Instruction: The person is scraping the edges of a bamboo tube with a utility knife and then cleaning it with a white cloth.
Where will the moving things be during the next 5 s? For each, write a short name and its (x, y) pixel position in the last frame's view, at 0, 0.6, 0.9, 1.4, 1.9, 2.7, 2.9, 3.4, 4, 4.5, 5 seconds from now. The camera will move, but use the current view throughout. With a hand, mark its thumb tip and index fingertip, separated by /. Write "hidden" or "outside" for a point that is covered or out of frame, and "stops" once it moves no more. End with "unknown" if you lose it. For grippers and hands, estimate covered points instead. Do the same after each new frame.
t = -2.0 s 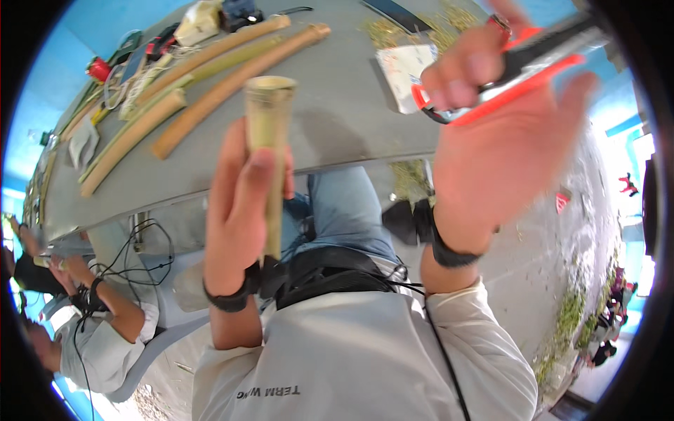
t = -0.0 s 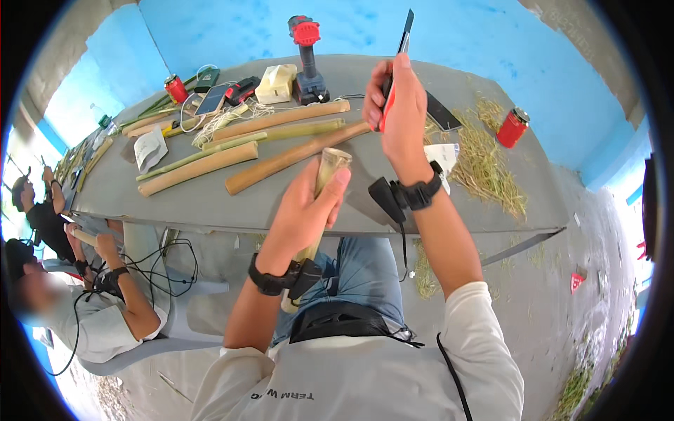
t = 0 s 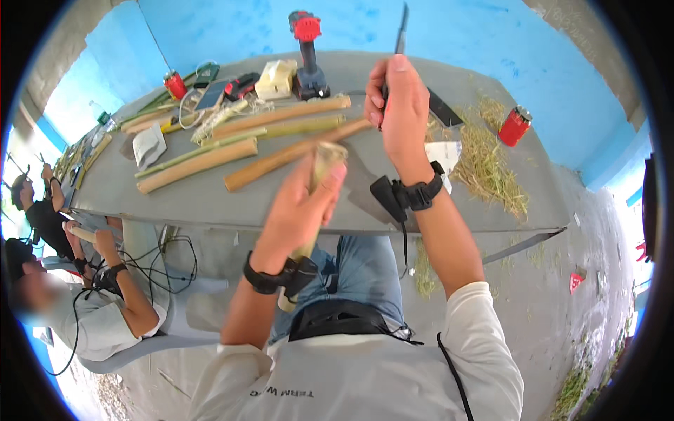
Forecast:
short pale green bamboo tube: (321, 179) (286, 140) (273, 137) (284, 77) (297, 70) (326, 194) (331, 217) (332, 209) (323, 217) (317, 211) (317, 206)
red and black utility knife: (388, 84) (344, 114) (343, 132) (368, 88) (358, 79) (399, 181) (390, 215) (386, 206) (375, 214) (369, 209) (378, 201)
left hand: (345, 164)/(347, 169) (300, 127)/(307, 118) (300, 128)/(292, 110) (338, 77)/(298, 66) (330, 62)/(304, 75) (364, 209)/(334, 180) (365, 232)/(339, 205) (345, 216)/(340, 202) (358, 221)/(333, 207) (354, 214)/(321, 207) (333, 209)/(324, 198)
right hand: (398, 60)/(377, 86) (338, 116)/(346, 138) (317, 143)/(344, 145) (331, 96)/(370, 97) (328, 80)/(368, 89) (385, 190)/(390, 209) (365, 220)/(385, 216) (367, 212)/(386, 218) (348, 224)/(380, 218) (345, 212)/(379, 212) (351, 204)/(381, 209)

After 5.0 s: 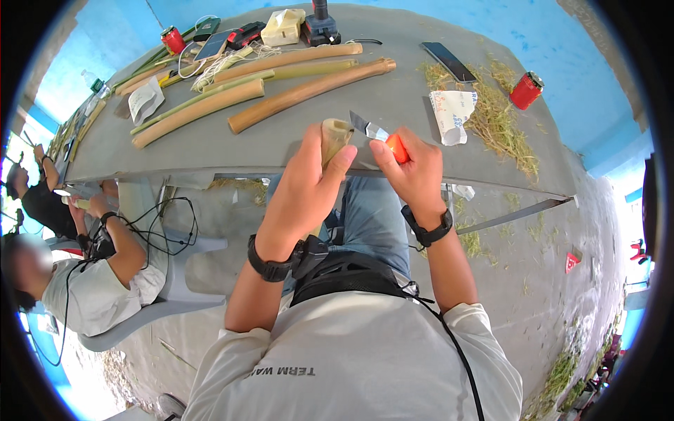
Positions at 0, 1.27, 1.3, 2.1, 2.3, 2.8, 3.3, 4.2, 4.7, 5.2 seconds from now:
short pale green bamboo tube: (332, 145) (342, 146) (345, 149) (341, 144) (337, 145) (337, 148) (343, 151) stops
left hand: (350, 148)/(338, 139) (381, 149)/(352, 143) (381, 150)/(351, 144) (382, 147)/(347, 141) (379, 149)/(346, 142) (383, 158)/(339, 144) (389, 151)/(348, 136) (397, 166)/(349, 141) (395, 161)/(353, 135) (383, 160)/(353, 146)
right hand: (367, 147)/(396, 155) (368, 140)/(397, 150) (371, 136)/(398, 147) (361, 155)/(395, 159) (359, 155)/(393, 158) (368, 145)/(399, 154) (360, 159)/(396, 162) (362, 163)/(394, 160) unknown

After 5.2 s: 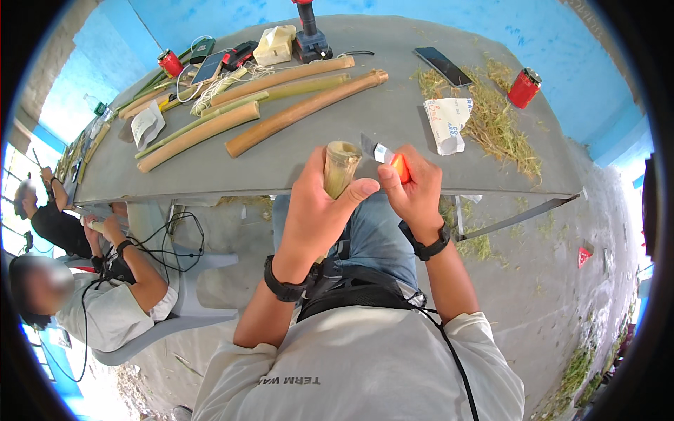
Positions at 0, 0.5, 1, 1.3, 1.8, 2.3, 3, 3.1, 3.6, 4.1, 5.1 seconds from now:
short pale green bamboo tube: (338, 174) (342, 173) (347, 172) (351, 173) (333, 173) (337, 180) (339, 165) (341, 165) (338, 170) (339, 158) (343, 166)
red and black utility knife: (398, 165) (399, 164) (394, 166) (394, 166) (396, 167) (381, 173) (388, 162) (392, 158) (383, 170) (388, 163) (396, 166)
left hand: (375, 179)/(346, 165) (357, 172)/(364, 165) (341, 163)/(356, 167) (340, 166)/(357, 168) (355, 172)/(346, 171) (375, 178)/(349, 153) (378, 168)/(340, 156) (377, 166)/(339, 156) (376, 163)/(344, 153) (378, 160)/(339, 157) (381, 172)/(351, 150)
right hand: (370, 168)/(394, 171) (372, 166)/(393, 169) (366, 169)/(391, 171) (366, 168)/(391, 172) (367, 171)/(393, 173) (352, 182)/(387, 179) (352, 171)/(393, 172) (359, 162)/(395, 168) (357, 177)/(389, 174) (365, 162)/(393, 168) (370, 168)/(390, 167)

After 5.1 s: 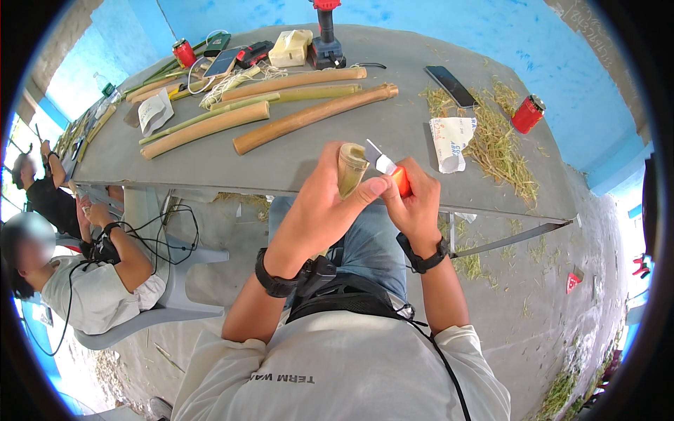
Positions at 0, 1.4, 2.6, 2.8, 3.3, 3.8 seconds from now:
short pale green bamboo tube: (350, 174) (352, 175) (367, 184) (372, 189) (369, 188) (375, 180)
red and black utility knife: (399, 179) (412, 171) (402, 183) (405, 185) (403, 183) (408, 187)
left hand: (386, 183)/(358, 159) (395, 184)/(357, 169) (415, 195)/(380, 156) (416, 199)/(385, 157) (414, 196)/(382, 158) (414, 202)/(386, 162)

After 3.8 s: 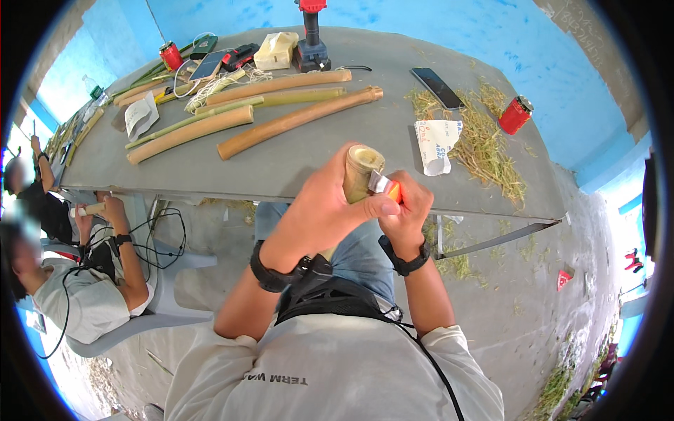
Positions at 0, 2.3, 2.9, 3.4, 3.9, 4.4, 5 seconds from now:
short pale green bamboo tube: (357, 184) (333, 175) (341, 184) (332, 190) (329, 192) (334, 193) (341, 177)
red and black utility knife: (392, 191) (385, 186) (388, 183) (379, 194) (374, 195) (379, 196) (396, 171)
left hand: (397, 206)/(369, 167) (379, 197)/(340, 169) (386, 200)/(348, 178) (379, 213)/(353, 185) (372, 207)/(346, 187) (382, 209)/(352, 195) (385, 192)/(352, 178)
right hand: (361, 194)/(384, 191) (360, 186)/(382, 187) (357, 181)/(381, 186) (347, 202)/(375, 195) (340, 206)/(374, 197) (343, 207)/(377, 195) (372, 173)/(384, 182)

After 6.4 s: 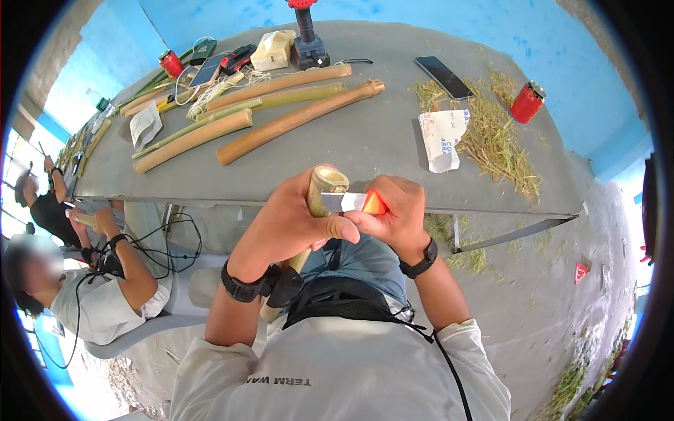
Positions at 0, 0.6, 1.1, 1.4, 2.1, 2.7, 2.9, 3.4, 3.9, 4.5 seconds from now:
short pale green bamboo tube: (318, 202) (321, 199) (313, 190) (257, 191) (218, 236) (247, 252) (245, 256) (161, 206) (207, 85) (259, 37)
red and black utility knife: (371, 203) (372, 200) (387, 180) (384, 174) (395, 145) (469, 149) (473, 156) (506, 135) (481, 149) hidden
white cloth-like sheet with blue print: (442, 138) (442, 138) (442, 138) (442, 138) (442, 138) (442, 138) (442, 138) (442, 138) (442, 138) (422, 101)
left hand: (363, 232)/(341, 203) (368, 217)/(342, 205) (358, 204)/(329, 195) (300, 191)/(279, 180) (209, 199)/(209, 191) (245, 228)/(249, 218) (239, 234)/(248, 230) (148, 207)/(164, 163) (143, 32)/(203, 20) (256, 11)/(302, 30)
right hand: (335, 220)/(368, 203) (339, 210)/(373, 197) (356, 180)/(382, 185) (359, 176)/(379, 174) (398, 141)/(383, 145) (479, 145)/(459, 141) (478, 162)/(458, 154) (506, 148)/(505, 118) (475, 151)/(504, 121) (436, 136)/(436, 128)

